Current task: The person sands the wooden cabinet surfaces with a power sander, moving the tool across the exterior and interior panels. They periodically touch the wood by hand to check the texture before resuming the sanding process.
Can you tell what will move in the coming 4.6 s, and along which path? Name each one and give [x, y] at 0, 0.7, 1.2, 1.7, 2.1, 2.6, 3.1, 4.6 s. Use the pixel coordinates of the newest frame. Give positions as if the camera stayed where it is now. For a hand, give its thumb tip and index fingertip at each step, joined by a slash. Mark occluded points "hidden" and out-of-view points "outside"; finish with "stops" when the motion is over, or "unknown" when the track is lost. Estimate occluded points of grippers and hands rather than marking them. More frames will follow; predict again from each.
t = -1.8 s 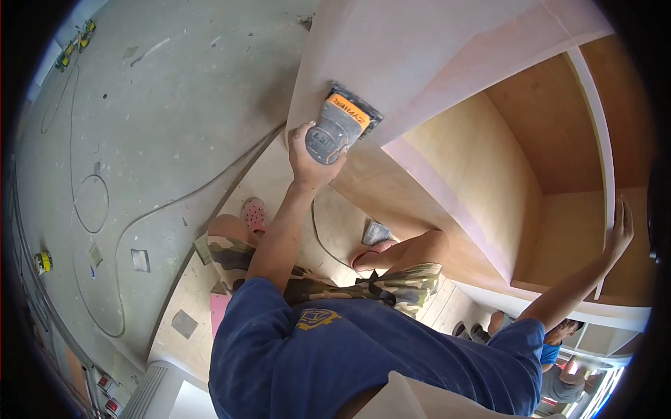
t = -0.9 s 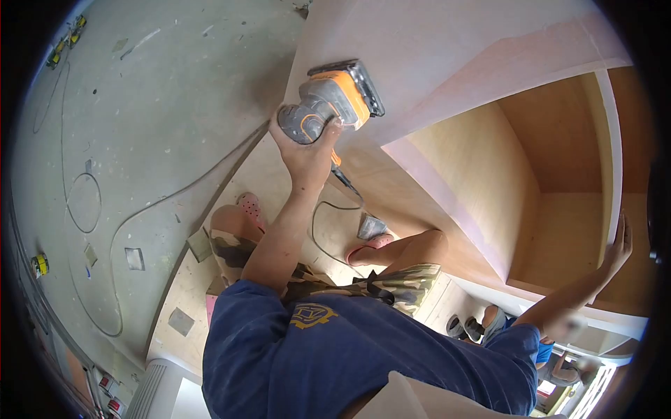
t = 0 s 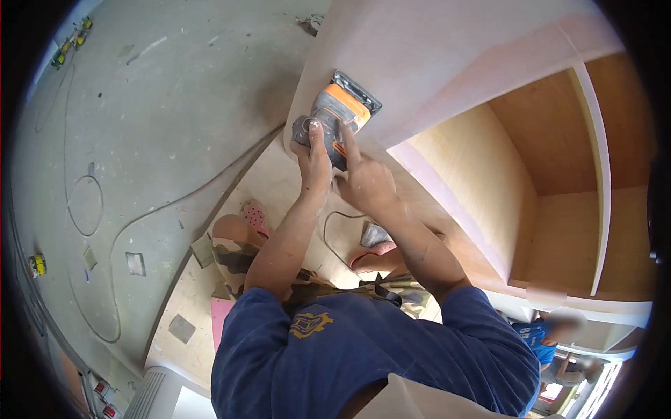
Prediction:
orange and gray power sander: [335, 117] [362, 95] [375, 93] [315, 149] [341, 111] [553, 51] [517, 92] [579, 61]
left hand: [314, 121]/[312, 127] [352, 117]/[333, 102] [377, 122]/[343, 97] [313, 157]/[308, 156] [346, 143]/[327, 123] [553, 110]/outside [497, 119]/[497, 41] unknown
right hand: [346, 180]/[344, 125] [375, 154]/[370, 84] [373, 149]/[391, 80] [321, 180]/[316, 146] [341, 167]/[349, 115] [480, 103]/[552, 69] [507, 213]/[544, 178] [611, 230]/[616, 228]

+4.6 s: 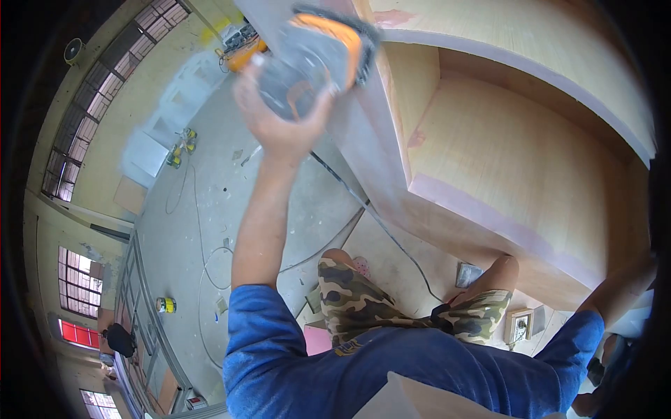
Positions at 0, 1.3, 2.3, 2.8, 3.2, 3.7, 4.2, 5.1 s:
orange and gray power sander: [315, 63] [343, 106] [332, 66] [321, 60] [317, 80] [285, 28] [333, 168] [367, 216]
left hand: [326, 90]/[262, 60] [355, 121]/[284, 103] [333, 105]/[299, 71] [323, 100]/[301, 73] [300, 114]/[308, 100] [309, 54]/[232, 18] [316, 180]/[309, 165] [382, 247]/[351, 228]

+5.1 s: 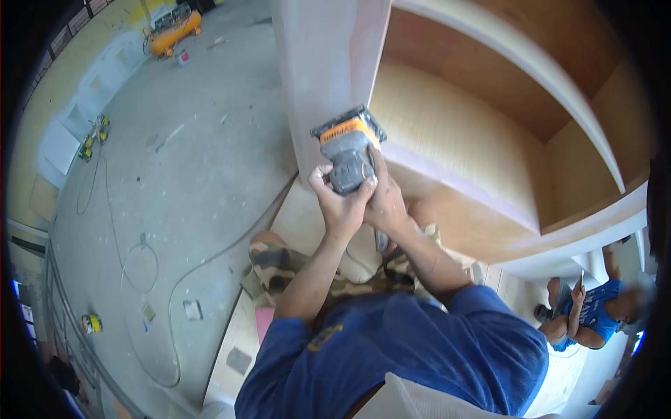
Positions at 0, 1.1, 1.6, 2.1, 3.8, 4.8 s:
orange and gray power sander: [349, 150] outside hidden hidden hidden [446, 50]
left hand: [366, 178]/[328, 165] outside unknown
right hand: [354, 192]/[371, 149] outside unknown

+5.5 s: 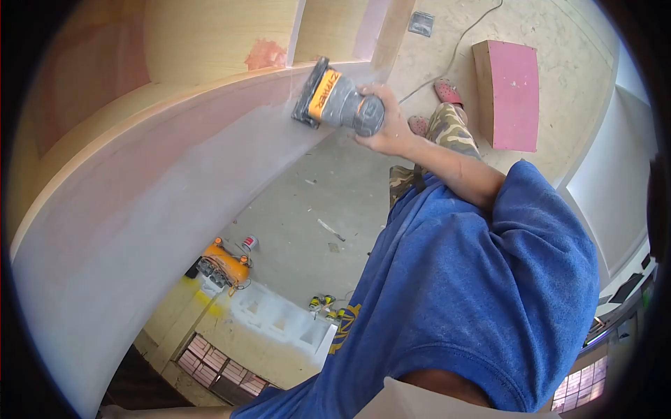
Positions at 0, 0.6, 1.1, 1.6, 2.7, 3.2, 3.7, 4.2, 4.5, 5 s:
orange and gray power sander: [335, 101] [348, 91] [327, 104] [344, 110] [338, 124] [341, 102] [315, 115] [351, 79] [329, 88] [205, 182]
right hand: [351, 138]/[359, 95] [354, 115]/[374, 84] [343, 128]/[364, 89] [358, 131]/[371, 96] [344, 148]/[367, 116] [352, 111]/[365, 98] [339, 155]/[350, 101] [362, 99]/[375, 75] [368, 137]/[358, 63] [308, 264]/[195, 171]

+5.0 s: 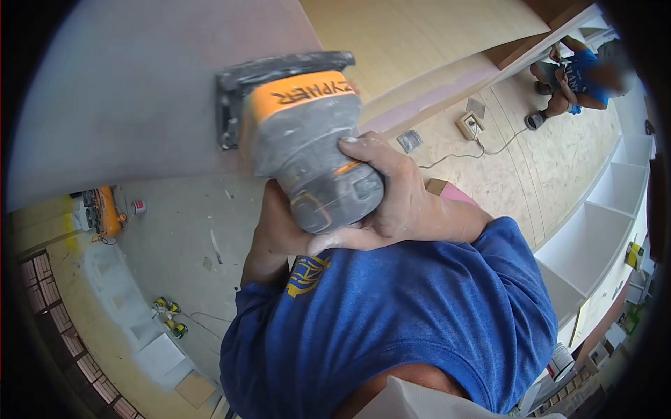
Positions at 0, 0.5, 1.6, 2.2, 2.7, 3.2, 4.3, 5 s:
orange and gray power sander: [306, 141] [335, 131] [323, 126] [305, 159] [312, 163] [246, 192] [296, 172] [327, 162]
left hand: [348, 217]/[334, 158] [375, 203]/[379, 160] [351, 212]/[362, 179] [335, 210]/[323, 183] [344, 185]/[299, 200] [296, 185]/[230, 251] [319, 187]/[297, 211] [332, 160]/[314, 199]
right hand: [326, 242]/[352, 141] [348, 212]/[382, 135] [314, 203]/[384, 134] [307, 228]/[336, 168] [332, 221]/[330, 167] [419, 156]/[411, 126] [486, 31]/[471, 17] [483, 25]/[467, 12]

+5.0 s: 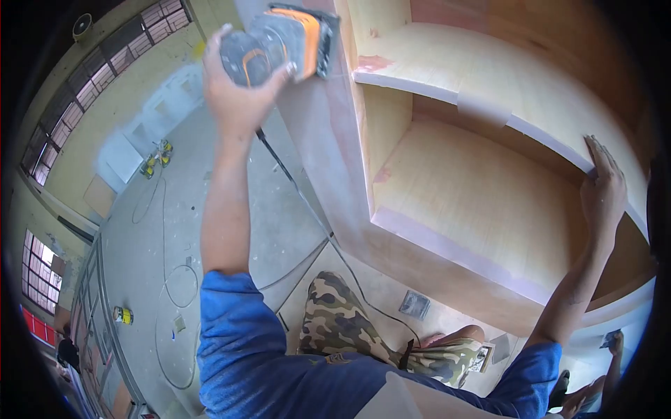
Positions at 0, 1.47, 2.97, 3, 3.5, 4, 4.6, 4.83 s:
orange and gray power sander: [278, 47] hidden [294, 96] [301, 100] [306, 109] [370, 198] [456, 290] [495, 272]

